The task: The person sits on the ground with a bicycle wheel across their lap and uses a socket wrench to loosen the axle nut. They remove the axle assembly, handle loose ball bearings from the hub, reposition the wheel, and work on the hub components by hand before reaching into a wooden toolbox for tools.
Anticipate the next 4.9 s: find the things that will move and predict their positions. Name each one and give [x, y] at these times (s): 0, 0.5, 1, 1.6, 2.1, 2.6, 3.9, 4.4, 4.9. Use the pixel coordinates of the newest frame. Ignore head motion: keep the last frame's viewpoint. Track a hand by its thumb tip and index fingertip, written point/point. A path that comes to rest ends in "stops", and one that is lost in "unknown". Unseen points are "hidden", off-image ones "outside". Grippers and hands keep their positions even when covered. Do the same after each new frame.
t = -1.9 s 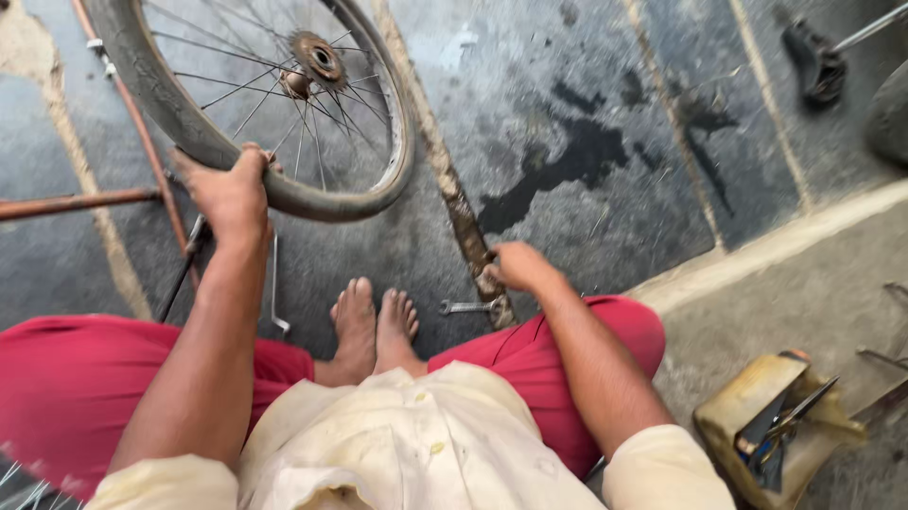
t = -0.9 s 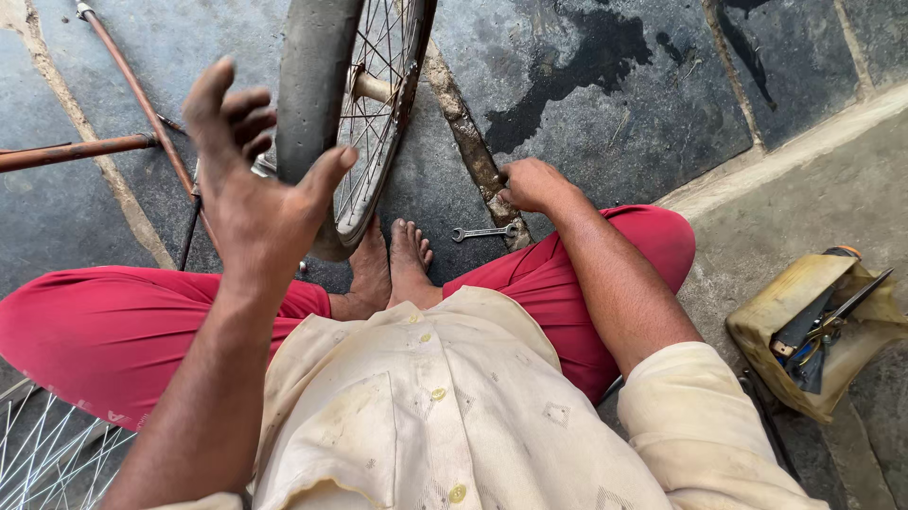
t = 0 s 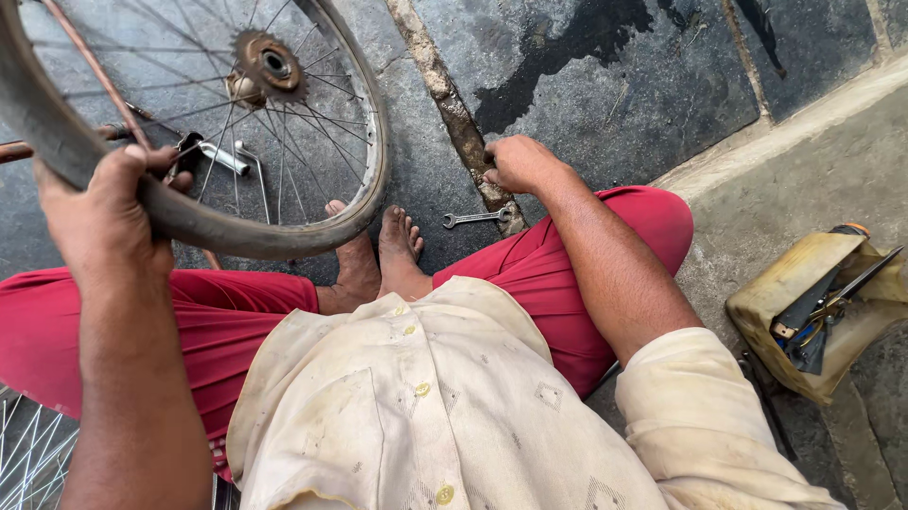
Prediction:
bicycle wheel with grey tire and sprocket: [220, 78] [206, 117] [219, 103] [226, 111] [225, 107] [288, 100] [221, 96] outside [388, 76]
left hand: [133, 150]/[85, 126] [131, 219]/[119, 209] [176, 208]/[119, 189] [183, 215]/[133, 197] [194, 216]/[139, 198] [267, 219]/[216, 193] [173, 188]/[141, 166] [304, 143]/[306, 138] [202, 135]/[210, 138]
right hand: [488, 179]/[489, 162] [488, 183]/[491, 167] [403, 157]/[381, 123] [409, 154]/[398, 111] [384, 119]/[383, 105] [334, 123]/[370, 52] [326, 153]/[327, 113] outside [598, 46]/[600, 60]

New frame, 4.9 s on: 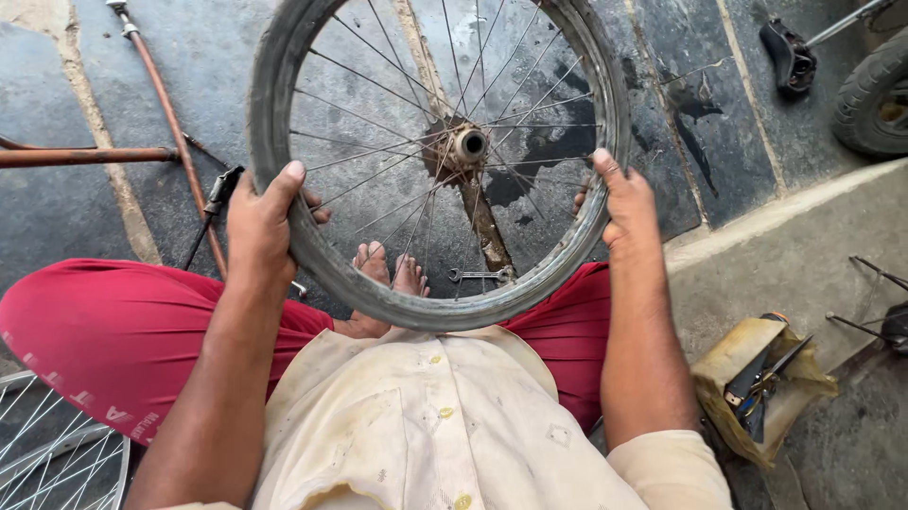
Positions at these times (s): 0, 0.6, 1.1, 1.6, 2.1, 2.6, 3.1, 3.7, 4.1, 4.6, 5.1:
bicycle wheel with grey tire and sprocket: [444, 149] [408, 175] [393, 184] [396, 170] [395, 124] [383, 153] [370, 138] [367, 82] [373, 102] stops
axle assembly with chrome peg: [223, 187] [223, 187] [223, 187] [223, 187] [223, 187] [223, 187] [223, 187] [223, 187] [223, 187] [344, 145] [431, 225]
left hand: [292, 168]/[289, 171] [279, 179]/[276, 183] [277, 162]/[273, 176] [280, 162]/[277, 176] [265, 139]/[257, 142] [274, 161]/[261, 173] [263, 139]/[248, 143] [315, 157]/[308, 154] [212, 199]/[203, 192] [326, 168]/[316, 152] [398, 237]/[402, 217]
right hand: [600, 155]/[597, 164] [540, 178]/[540, 183] [507, 149]/[517, 166] [507, 159]/[519, 170] [519, 152]/[535, 138] [493, 169]/[515, 156] [482, 165]/[493, 155] [424, 186]/[440, 164] [421, 223]/[429, 191] [429, 184]/[425, 170] [470, 238]/[450, 218]

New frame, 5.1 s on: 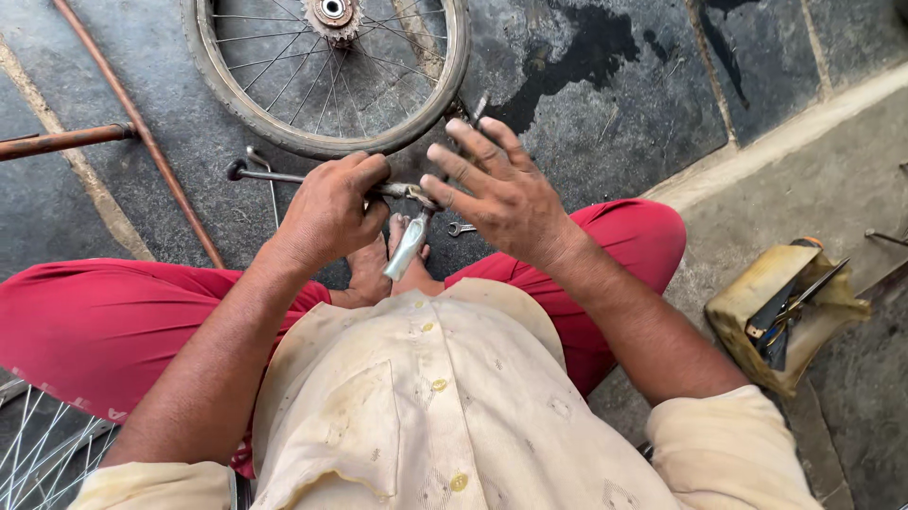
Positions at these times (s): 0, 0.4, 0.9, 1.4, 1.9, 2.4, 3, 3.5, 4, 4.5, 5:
axle assembly with chrome peg: [409, 191] [432, 222] [417, 210] [432, 194] [425, 205] [414, 219] [428, 207] [414, 203] [379, 184] [351, 185] [322, 188]
small silver combination wrench: [463, 228] [463, 228] [463, 228] [463, 228] [463, 228] [463, 228] [463, 228] [463, 228] [463, 228] [459, 231] [430, 206]
left hand: [379, 204]/[380, 181] [427, 259]/[426, 194] [386, 204]/[406, 179] [386, 214]/[371, 181] [407, 230]/[385, 219] [416, 241]/[389, 242] [415, 230]/[394, 220] [411, 229]/[387, 227] [366, 220]/[354, 213] [368, 234]/[354, 221] [374, 231]/[363, 222]
right hand: [457, 198]/[430, 179] [441, 227]/[430, 199] [435, 223]/[434, 195] [441, 213]/[445, 192] [449, 223]/[449, 195] [448, 229]/[441, 210] [448, 228]/[447, 199] [442, 219]/[447, 210] [479, 160]/[493, 153] [465, 226]/[472, 229] [453, 223]/[443, 203]

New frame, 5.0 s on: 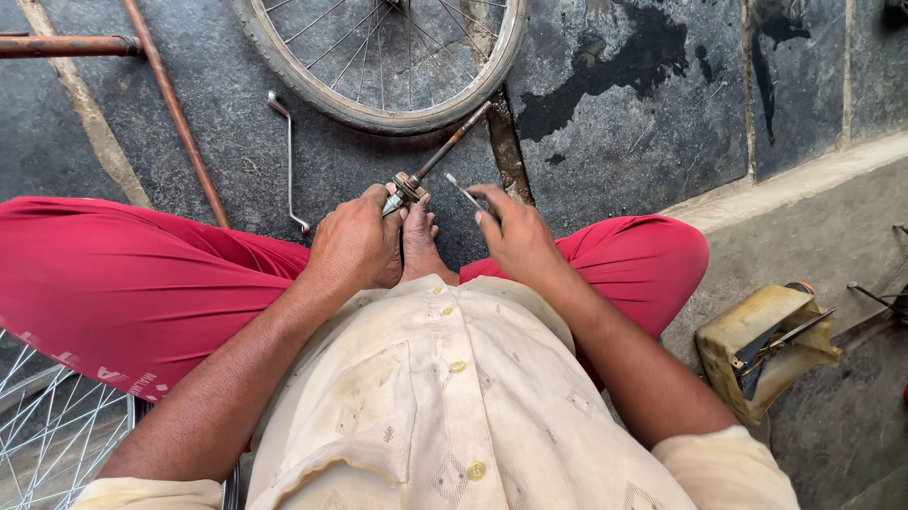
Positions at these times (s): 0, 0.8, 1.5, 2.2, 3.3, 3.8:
axle assembly with chrome peg: [410, 186] [402, 178] [409, 176] [409, 173] [410, 169] [408, 161]
small silver combination wrench: [468, 197] [431, 196] [451, 204] [474, 214] [432, 176] [496, 202]
left hand: [401, 212]/[388, 199] [406, 202]/[389, 199] [409, 210]/[399, 201] [410, 205]/[395, 191] [408, 193]/[412, 204] [410, 201]/[426, 200]
right hand: [482, 216]/[474, 193] [442, 210]/[431, 188] [409, 167]/[402, 157] [495, 210]/[506, 204] [465, 192]/[469, 185] [463, 210]/[456, 204]

